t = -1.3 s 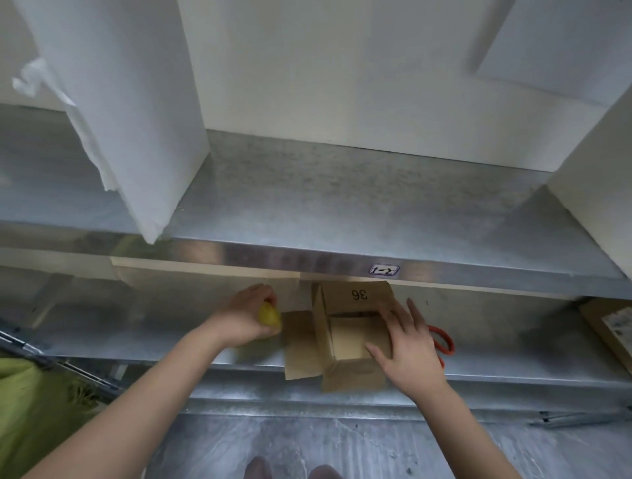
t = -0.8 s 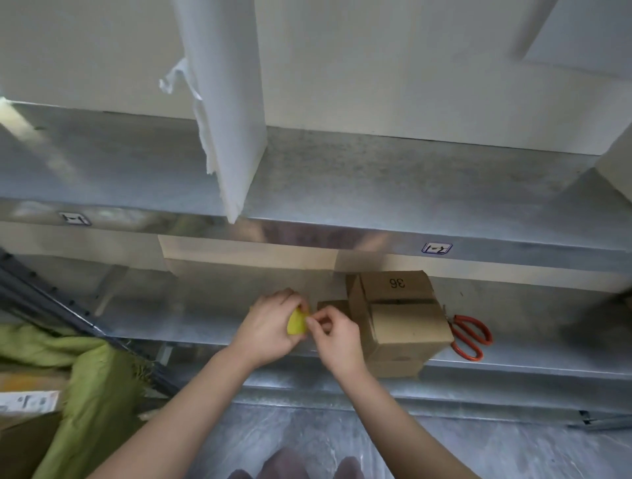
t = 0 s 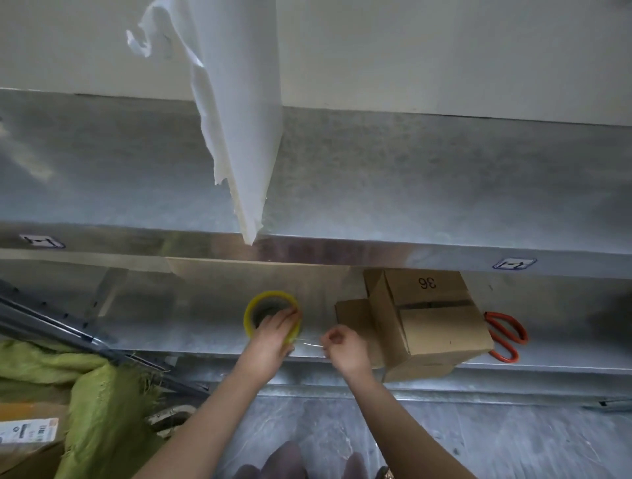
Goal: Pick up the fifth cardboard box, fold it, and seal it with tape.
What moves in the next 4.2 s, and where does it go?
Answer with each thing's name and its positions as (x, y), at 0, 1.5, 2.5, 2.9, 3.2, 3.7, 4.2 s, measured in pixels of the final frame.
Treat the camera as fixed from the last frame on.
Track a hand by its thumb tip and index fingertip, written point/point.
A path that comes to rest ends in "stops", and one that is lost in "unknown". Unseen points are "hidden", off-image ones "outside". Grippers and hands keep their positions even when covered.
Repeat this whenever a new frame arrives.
small cardboard box marked 36: (427, 320) (423, 316) (411, 320) (407, 310) (410, 311) (413, 308) (412, 306)
left hand: (291, 347)/(298, 311) (426, 319)/(392, 290) (415, 356)/(391, 313) (425, 328)/(386, 298) (406, 332)/(388, 297) (311, 342)/(300, 308) (279, 344)/(277, 325)
right hand: (321, 338)/(323, 341) (450, 333)/(465, 288) (461, 317)/(475, 295) (441, 333)/(447, 296) (438, 339)/(444, 297) (430, 332)/(436, 296) (319, 341)/(322, 313)

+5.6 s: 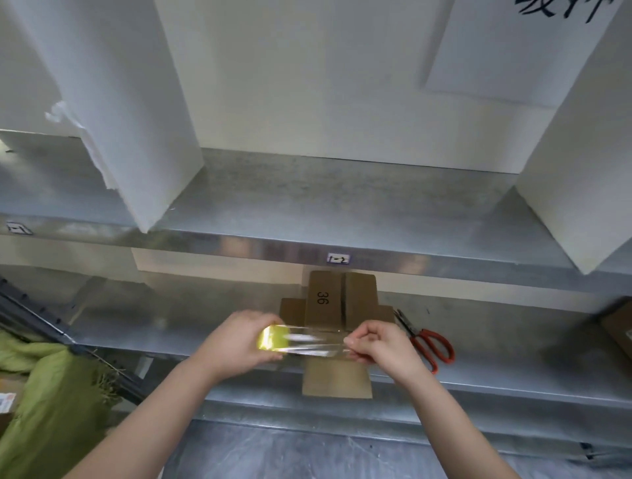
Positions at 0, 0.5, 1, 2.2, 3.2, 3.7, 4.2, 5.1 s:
yellow roll of clear tape: (272, 339) (278, 347) (286, 329) (290, 334) (282, 334) (272, 334) stops
left hand: (285, 355)/(286, 323) (295, 356)/(287, 322) (299, 347)/(295, 310) (298, 332)/(312, 304) (303, 334)/(297, 303) (284, 345)/(279, 325) (285, 345)/(280, 314) (284, 346)/(282, 322)
right hand: (342, 340)/(347, 343) (377, 329)/(376, 331) (395, 335)/(394, 339) (376, 329)/(380, 329) (357, 320)/(370, 295) (357, 320)/(368, 296) (403, 339)/(409, 322) (441, 382)/(445, 366)

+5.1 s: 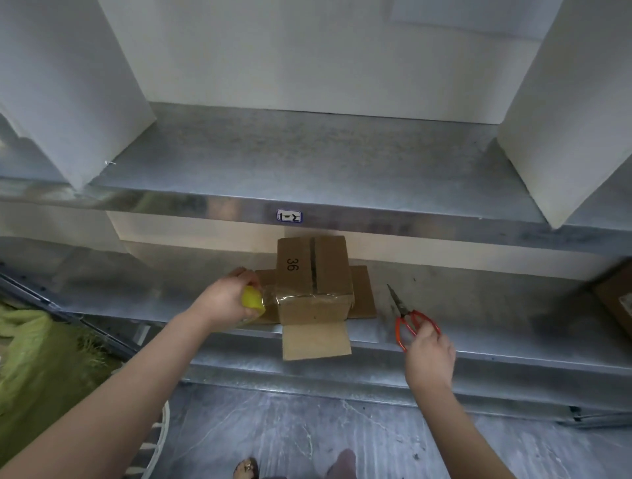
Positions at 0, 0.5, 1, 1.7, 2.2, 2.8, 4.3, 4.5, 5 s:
yellow roll of clear tape: (249, 301) (242, 304) (241, 301) (245, 298) (246, 298) (244, 306) (195, 298) (186, 302) (167, 286)
orange-handled scissors: (411, 322) (292, 370) (266, 353) (274, 351) (376, 347) (398, 320) (408, 322) stops
left hand: (260, 312)/(257, 288) (255, 308)/(259, 281) (254, 308)/(260, 281) (256, 303)/(258, 280) (259, 302)/(259, 279) (261, 307)/(255, 280) (197, 303)/(201, 284) (187, 315)/(195, 290) (183, 308)/(189, 274)
right hand: (420, 347)/(425, 332) (265, 376)/(293, 372) (248, 340)/(260, 354) (258, 343)/(271, 355) (358, 354)/(374, 339) (394, 326)/(409, 311) (198, 303)/(210, 296) (201, 300)/(203, 303) (190, 311)/(192, 317)

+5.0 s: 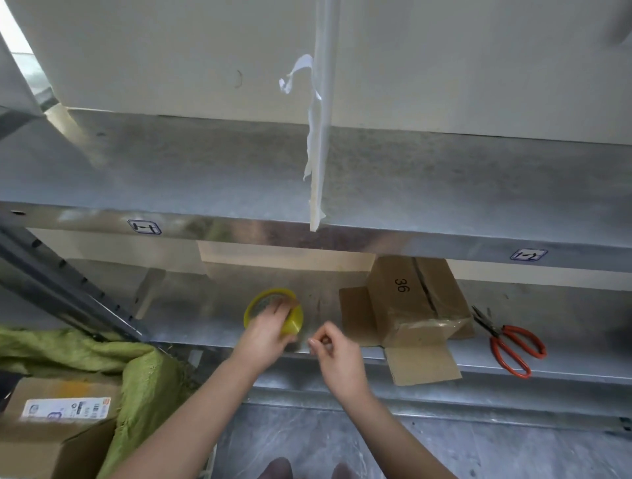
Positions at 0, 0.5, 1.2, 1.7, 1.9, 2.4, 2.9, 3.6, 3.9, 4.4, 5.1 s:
small cardboard box marked 36: (417, 305) (417, 305) (417, 305) (418, 309) (419, 307) (415, 307) (416, 307) (416, 305) (415, 304) (421, 317) (419, 325)
left hand: (296, 337)/(295, 299) (301, 350)/(303, 317) (373, 343)/(367, 307) (424, 333)/(398, 299) (424, 330)/(387, 301) (421, 316)/(392, 303) (403, 320)/(394, 286) (397, 323)/(403, 283) (407, 312)/(389, 271) (426, 312)/(396, 277) (419, 336)/(404, 316)
right hand: (310, 342)/(316, 348) (319, 333)/(324, 337) (382, 335)/(381, 311) (463, 333)/(462, 306) (458, 330)/(462, 306) (446, 324)/(459, 305) (463, 322)/(463, 303) (461, 315)/(463, 303) (457, 311)/(458, 299) (451, 321)/(455, 300) (447, 328)/(438, 302)

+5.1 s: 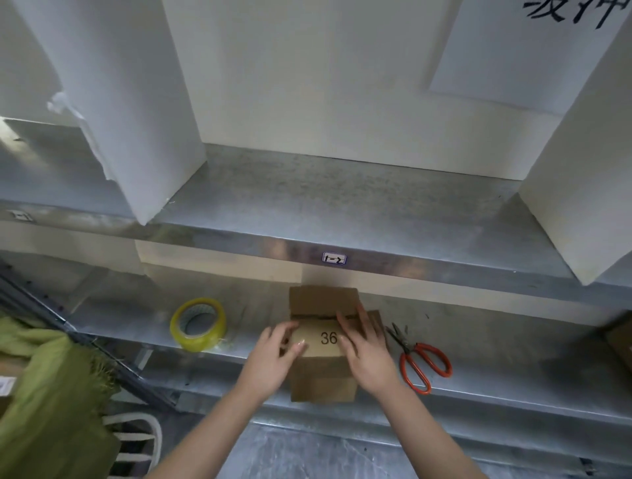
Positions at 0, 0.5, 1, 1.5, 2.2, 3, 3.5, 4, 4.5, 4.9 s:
small cardboard box marked 36: (325, 334) (325, 341) (327, 330) (323, 319) stops
yellow roll of clear tape: (199, 324) (199, 324) (199, 324) (199, 324) (199, 323) (194, 327) (222, 342) (270, 352) (257, 338) (259, 343)
left hand: (305, 340)/(299, 321) (298, 346)/(298, 295) (320, 356)/(289, 314) (288, 343)/(286, 308) (194, 345)/(200, 327) (190, 321)/(198, 305) (229, 361)/(235, 326) (281, 375)/(273, 332) (272, 356)/(268, 320) (266, 362)/(271, 326)
right hand: (338, 335)/(336, 312) (340, 360)/(347, 323) (362, 344)/(370, 329) (333, 340)/(344, 311) (230, 345)/(230, 323) (228, 322)/(233, 323) (263, 349)/(266, 354) (331, 344)/(333, 349) (345, 350)/(347, 355) (359, 341)/(361, 345)

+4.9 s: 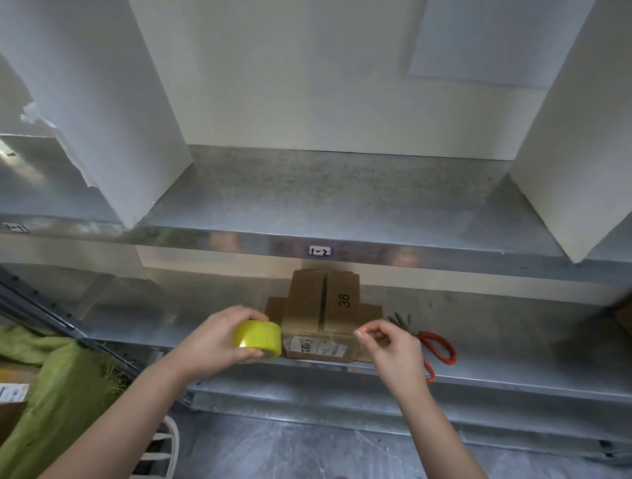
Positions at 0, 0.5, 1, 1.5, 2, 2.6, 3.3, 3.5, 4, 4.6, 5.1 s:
yellow roll of clear tape: (258, 339) (254, 323) (254, 333) (264, 333) (268, 332) (255, 329) (258, 316) (261, 322) (248, 343) (238, 341) (225, 337)
orange-handled scissors: (428, 348) (428, 348) (428, 348) (428, 348) (428, 348) (428, 348) (428, 348) (415, 348) (421, 349) (330, 392) (272, 390)
left hand: (265, 357)/(268, 321) (272, 339)/(261, 305) (269, 340)/(266, 310) (277, 336)/(293, 302) (280, 332)/(296, 301) (270, 337)/(267, 310) (268, 328)/(264, 306) (271, 331)/(267, 307) (270, 340)/(263, 316) (267, 341)/(266, 313) (257, 338)/(262, 309)
right hand: (356, 332)/(358, 336) (373, 330)/(375, 335) (369, 330)/(370, 333) (368, 326)/(368, 328) (364, 341)/(365, 321) (347, 319)/(352, 296) (391, 343)/(395, 322) (414, 353)/(418, 333) (441, 366)/(441, 354) (318, 399)/(332, 387) (254, 381)/(259, 387)

